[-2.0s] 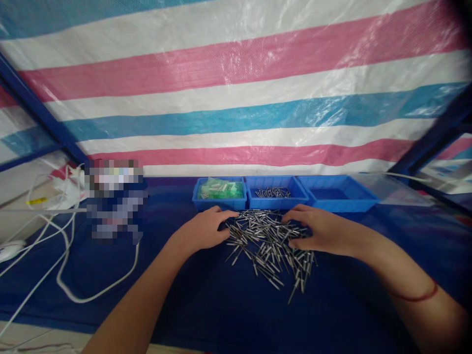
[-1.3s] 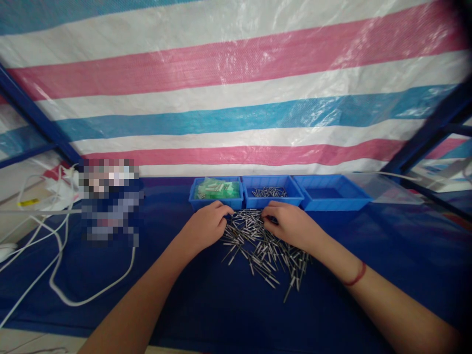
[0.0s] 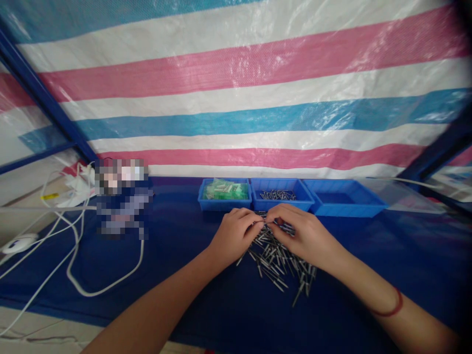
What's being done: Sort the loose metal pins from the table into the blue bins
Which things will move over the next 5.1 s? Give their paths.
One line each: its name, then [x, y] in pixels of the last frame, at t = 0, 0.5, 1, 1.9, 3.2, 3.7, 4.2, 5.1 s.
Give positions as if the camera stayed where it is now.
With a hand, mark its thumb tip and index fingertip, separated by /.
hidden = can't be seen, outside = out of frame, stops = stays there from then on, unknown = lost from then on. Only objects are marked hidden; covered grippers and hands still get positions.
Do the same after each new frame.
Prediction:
pile of loose metal pins: [279, 258] [279, 258] [279, 258] [285, 243] [277, 243] [276, 248] [279, 245] [279, 245]
metal pin: [266, 221] [263, 220] [266, 201] hidden hidden hidden hidden hidden
left hand: [262, 226]/[264, 226] [264, 224]/[265, 222] [260, 218]/[259, 208] [264, 260]/[266, 237] [270, 286]/[264, 227] [262, 240]/[262, 223] [257, 231]/[259, 228] [266, 230]/[266, 231]
right hand: [273, 226]/[267, 226] [268, 222]/[268, 224] [281, 205]/[274, 204] [301, 237]/[292, 238] [298, 291]/[289, 239] [264, 235]/[262, 234] [265, 228]/[261, 233] [267, 220]/[264, 224]

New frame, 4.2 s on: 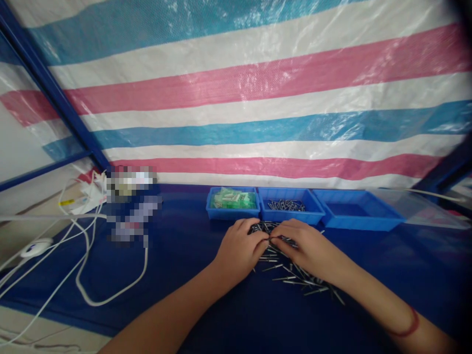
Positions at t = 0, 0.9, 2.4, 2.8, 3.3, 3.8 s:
left hand: [268, 243]/[269, 239] [278, 242]/[277, 243] [258, 226]/[262, 217] [240, 213]/[246, 209] [262, 238]/[265, 226] [263, 245]/[265, 245]
right hand: [276, 240]/[271, 245] [278, 232]/[276, 235] unknown

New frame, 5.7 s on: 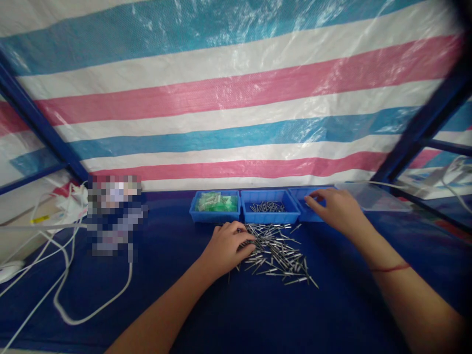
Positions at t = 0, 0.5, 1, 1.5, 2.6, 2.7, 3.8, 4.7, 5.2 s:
metal pin: hidden [252, 235] [251, 230] [250, 224] [322, 202] stops
left hand: [255, 248]/[256, 242] [249, 231]/[254, 232] [250, 232]/[252, 230] [244, 226]/[247, 227] [244, 239]/[250, 239] [246, 238]/[249, 239] [237, 235]/[239, 236] [250, 230]/[250, 228] [250, 230]/[252, 227]
right hand: [306, 198]/[309, 201] [255, 242]/[250, 239] [249, 240]/[249, 247] [255, 229]/[253, 229] [267, 226]/[262, 230] [263, 230]/[259, 234] [258, 239]/[255, 245] [255, 234]/[250, 239] [255, 233]/[253, 237]

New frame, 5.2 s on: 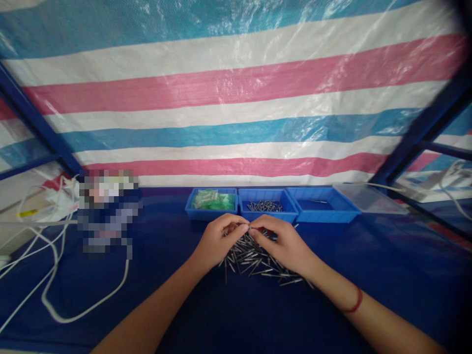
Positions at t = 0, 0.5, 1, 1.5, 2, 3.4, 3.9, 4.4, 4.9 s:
metal pin: [249, 226] [264, 211] [308, 189] hidden hidden hidden hidden hidden hidden
metal pin: hidden hidden hidden hidden [249, 227] [319, 192] hidden hidden hidden
left hand: [246, 229]/[249, 226] [247, 232]/[249, 226] [235, 234]/[241, 233] [239, 235]/[238, 236] [244, 230]/[246, 229] [246, 244]/[245, 237] [245, 232]/[246, 234] [248, 236]/[251, 232] [247, 225]/[244, 226]
right hand: [252, 232]/[249, 237] [271, 214]/[271, 221] [309, 193]/[309, 187] [262, 227]/[259, 227] [254, 227]/[252, 229] [319, 195]/[322, 193] [273, 217]/[271, 217] [250, 235]/[251, 245] [250, 235]/[251, 242]

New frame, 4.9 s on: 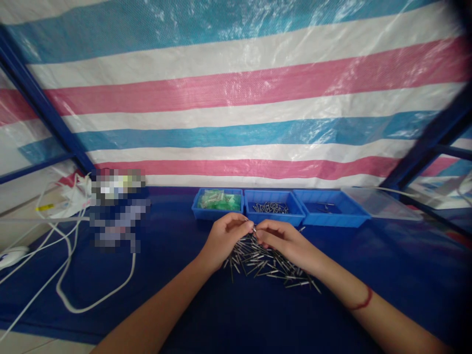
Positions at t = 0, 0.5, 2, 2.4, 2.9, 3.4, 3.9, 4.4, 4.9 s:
metal pin: hidden hidden [252, 235] [255, 229] [255, 226] [257, 226] [255, 225] [315, 189] [314, 197]
left hand: [254, 224]/[250, 225] [255, 225]/[255, 227] [252, 237]/[251, 238] [248, 227]/[249, 230] [251, 229]/[252, 232] [256, 233]/[256, 234] [251, 227]/[251, 227] [256, 240]/[255, 236] [258, 245]/[253, 243]
right hand: [256, 234]/[257, 242] [256, 235]/[252, 239] [257, 244]/[254, 242] [258, 238]/[255, 237] [261, 225]/[260, 227] [261, 227]/[260, 228] [261, 227]/[258, 229] [320, 195]/[323, 199] [284, 211]/[282, 212]

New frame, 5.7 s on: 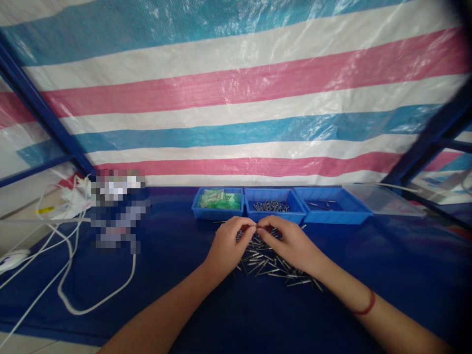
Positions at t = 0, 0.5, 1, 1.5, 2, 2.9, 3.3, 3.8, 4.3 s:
metal pin: [257, 227] [255, 227] [253, 226] [257, 223] [323, 196] hidden hidden hidden hidden
left hand: [253, 229]/[256, 229] [252, 226]/[252, 223] [250, 225]/[251, 222] [253, 227]/[254, 228] [257, 245]/[257, 236] [252, 228]/[255, 231] [251, 228]/[254, 230] [255, 231]/[258, 233] [256, 232]/[257, 233]
right hand: [260, 230]/[256, 232] [256, 232]/[252, 234] [256, 232]/[252, 235] [264, 222]/[263, 227] [325, 192]/[327, 193] [255, 241]/[250, 242] [262, 224]/[259, 225] stops

